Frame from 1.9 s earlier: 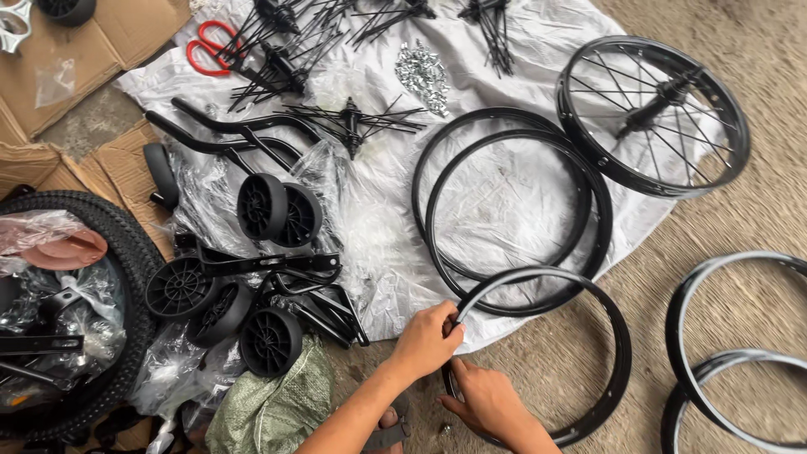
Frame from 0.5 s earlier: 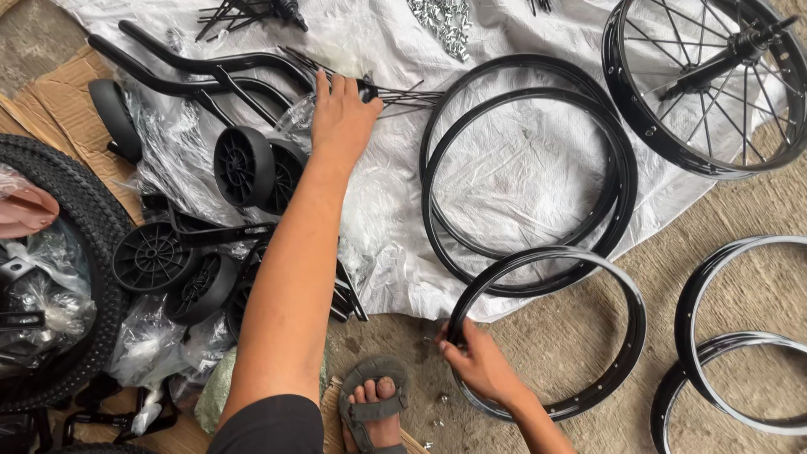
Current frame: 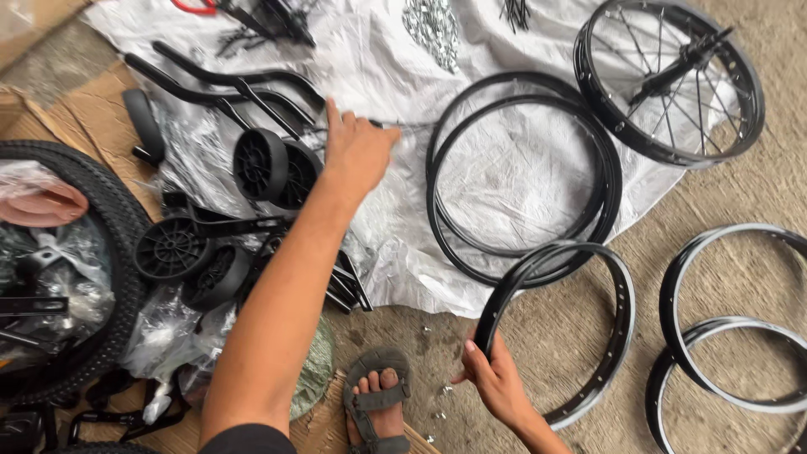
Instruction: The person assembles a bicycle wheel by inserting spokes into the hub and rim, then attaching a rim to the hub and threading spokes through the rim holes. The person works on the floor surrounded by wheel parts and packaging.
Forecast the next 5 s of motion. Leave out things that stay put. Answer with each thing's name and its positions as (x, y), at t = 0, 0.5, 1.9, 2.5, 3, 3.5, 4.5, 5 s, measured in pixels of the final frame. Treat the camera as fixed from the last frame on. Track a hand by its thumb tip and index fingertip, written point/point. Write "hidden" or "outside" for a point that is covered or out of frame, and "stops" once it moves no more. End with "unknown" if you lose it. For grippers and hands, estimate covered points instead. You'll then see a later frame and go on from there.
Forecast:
black wheel rim: (555, 335) (571, 363) (544, 380) (546, 402) (536, 383) stops
black hub with loose spokes: (366, 130) (354, 159) (437, 319) (482, 405) (488, 404) (527, 449) outside outside
small clear plastic bag: hidden hidden (469, 347) (527, 436) outside outside stops
left hand: (388, 146)/(398, 131) (382, 202)/(374, 174) (452, 346)/(441, 319) (493, 431)/(482, 408) (497, 420)/(493, 405) outside/(542, 439) outside/(537, 449) outside
right hand: (468, 342)/(465, 342) (498, 372)/(491, 373) outside/(481, 443) outside/(512, 425) outside outside outside outside

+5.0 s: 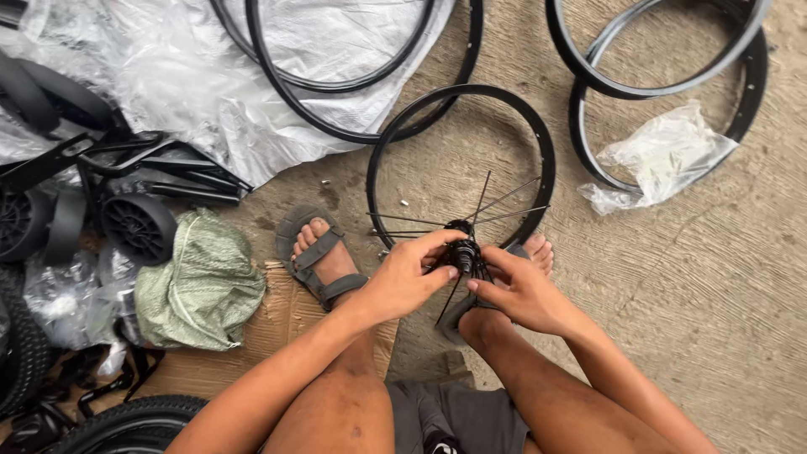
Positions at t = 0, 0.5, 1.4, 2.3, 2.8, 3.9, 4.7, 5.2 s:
black hub with loose spokes: (462, 250) (466, 250) (467, 248) (456, 266) (471, 251) (464, 261) (469, 239) (469, 240)
left hand: (452, 271)/(465, 237) (455, 267)/(469, 233) (451, 262)/(457, 262) (432, 263)/(436, 242) (414, 215)/(390, 198) (460, 247)/(469, 241) (459, 231)/(467, 232) (446, 228)/(455, 227)
right hand: (473, 287)/(475, 267) (475, 278)/(479, 263) (488, 258)/(480, 266) (464, 271)/(448, 262) (487, 250)/(465, 249) (476, 253)/(456, 243) (474, 246)/(474, 237) (489, 231)/(479, 238)

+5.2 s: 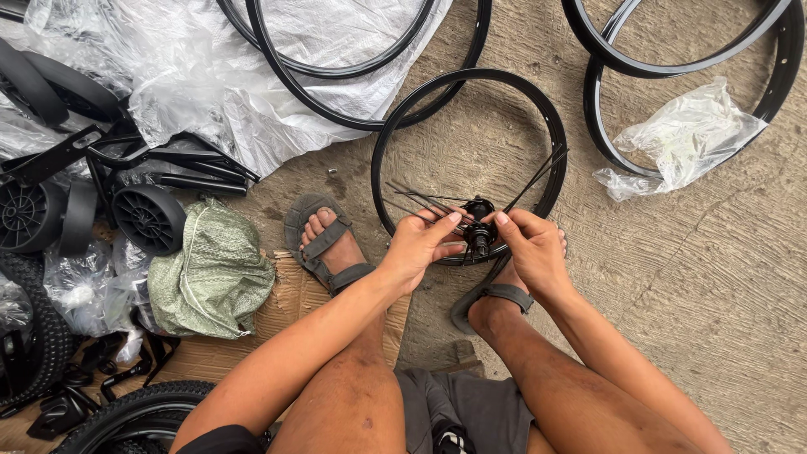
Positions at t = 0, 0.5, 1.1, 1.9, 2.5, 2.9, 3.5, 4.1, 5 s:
black wheel rim: (469, 165) (469, 165) (454, 182) (492, 246) (493, 245) (492, 246) (493, 244) (493, 245) (511, 225)
black hub with loose spokes: (478, 227) (479, 227) (474, 229) (472, 232) (474, 232) (479, 228) (489, 210) (483, 216) (484, 225)
left hand: (454, 215)/(464, 214) (403, 138)/(387, 102) (424, 123)/(423, 97) (449, 152)/(455, 133) (432, 171)/(455, 140) (431, 172)/(457, 140) (434, 147)/(456, 121) (424, 160)/(455, 127) (471, 199)/(500, 134)
right hand: (498, 218)/(489, 225) (498, 216)/(484, 231) (488, 214)/(472, 215) (480, 214)/(467, 216) (482, 213)/(471, 213) (488, 215)/(478, 214) (489, 201)/(485, 194) (483, 207)/(476, 200) (491, 201)/(486, 191)

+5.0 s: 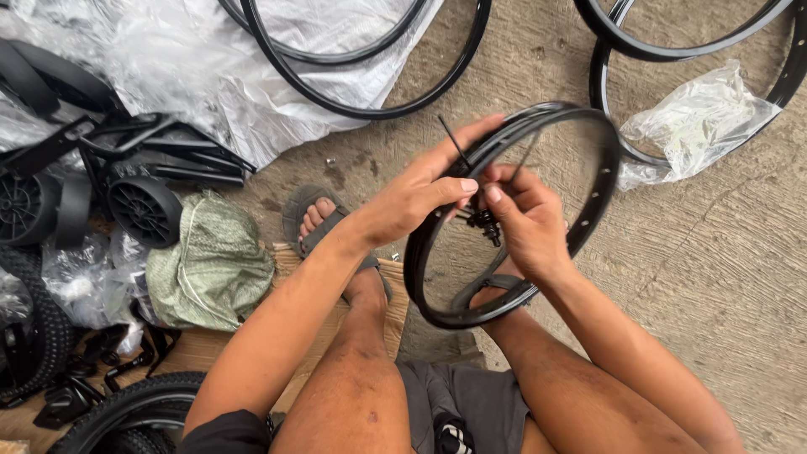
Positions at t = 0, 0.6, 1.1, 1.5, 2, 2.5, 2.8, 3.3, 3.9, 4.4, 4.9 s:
black wheel rim: (512, 214) (558, 146) (566, 165) (564, 177) (560, 192) (557, 200) stops
black hub with loose spokes: (484, 214) (522, 192) (545, 187) (545, 199) (539, 207) (534, 213) stops
small silver spoke nipple: (383, 208) (383, 208) (383, 208) (386, 203) (458, 168) (469, 195) (480, 201) (483, 200) (476, 197) stops
left hand: (470, 188)/(501, 119) (403, 180)/(404, 154) (384, 196)/(383, 171) (392, 201)/(392, 189) (443, 179)/(448, 160) (464, 201)/(464, 184) (474, 203)/(471, 186) (462, 210)/(474, 192) (468, 201)/(464, 186) (471, 198)/(457, 189) (470, 205)/(458, 196)
right hand: (492, 189)/(487, 179) (530, 177)/(529, 169) (558, 179)/(559, 172) (560, 199)/(560, 187) (551, 217)/(551, 208) (546, 226)/(543, 211) (544, 227)/(542, 213) stops

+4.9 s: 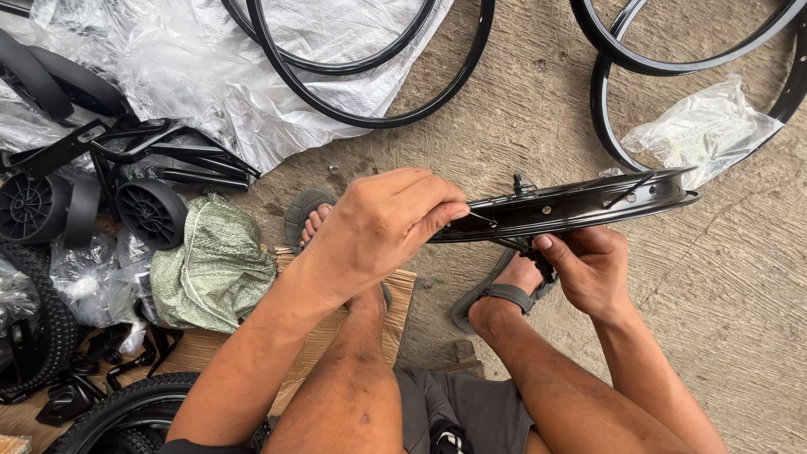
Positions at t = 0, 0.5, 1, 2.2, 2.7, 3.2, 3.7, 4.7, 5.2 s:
left hand: (464, 214)/(453, 205) (467, 194)/(435, 201) (456, 198)/(448, 193) (461, 213)/(455, 201) (448, 213)/(463, 199) (461, 219)/(459, 202) (455, 219)/(463, 203) (452, 216)/(450, 195) (455, 213)/(456, 191)

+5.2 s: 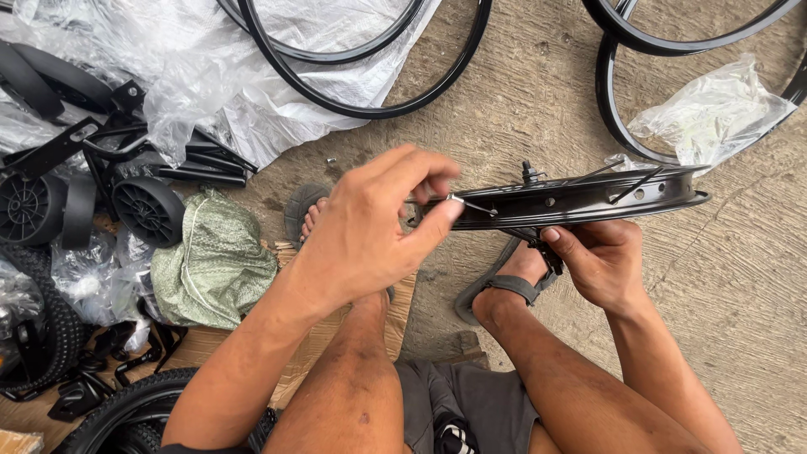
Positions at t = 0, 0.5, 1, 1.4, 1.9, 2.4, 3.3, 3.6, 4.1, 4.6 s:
black hub with loose spokes: (538, 218) (538, 219) (538, 219) (539, 219) (539, 220) (536, 221) (535, 223) (535, 224) (538, 246) (539, 250)
small silver spoke nipple: (455, 199) (453, 203) (450, 202) (453, 204) (454, 206) (447, 208) (449, 207) (445, 215) hidden hidden
small silver spoke nipple: (330, 159) (330, 159) (330, 159) (330, 159) (330, 159) (330, 159) (334, 163) (381, 146) (639, 197) (665, 195)
left hand: (456, 206)/(456, 182) (460, 209)/(461, 186) (455, 217)/(455, 188) (438, 199)/(435, 173) (402, 208)/(386, 192) (385, 200)/(390, 184) (337, 159)/(331, 150) (376, 152)/(375, 144) (585, 219)/(608, 192) (579, 221)/(603, 196)
right hand: (549, 233)/(548, 218) (549, 234)/(546, 221) (548, 234)/(546, 220) (550, 233)/(548, 222) (550, 236)/(548, 222) (548, 237)/(543, 224) (547, 238)/(542, 225) (547, 241)/(540, 228) (531, 257)/(525, 249) (531, 260)/(525, 250)

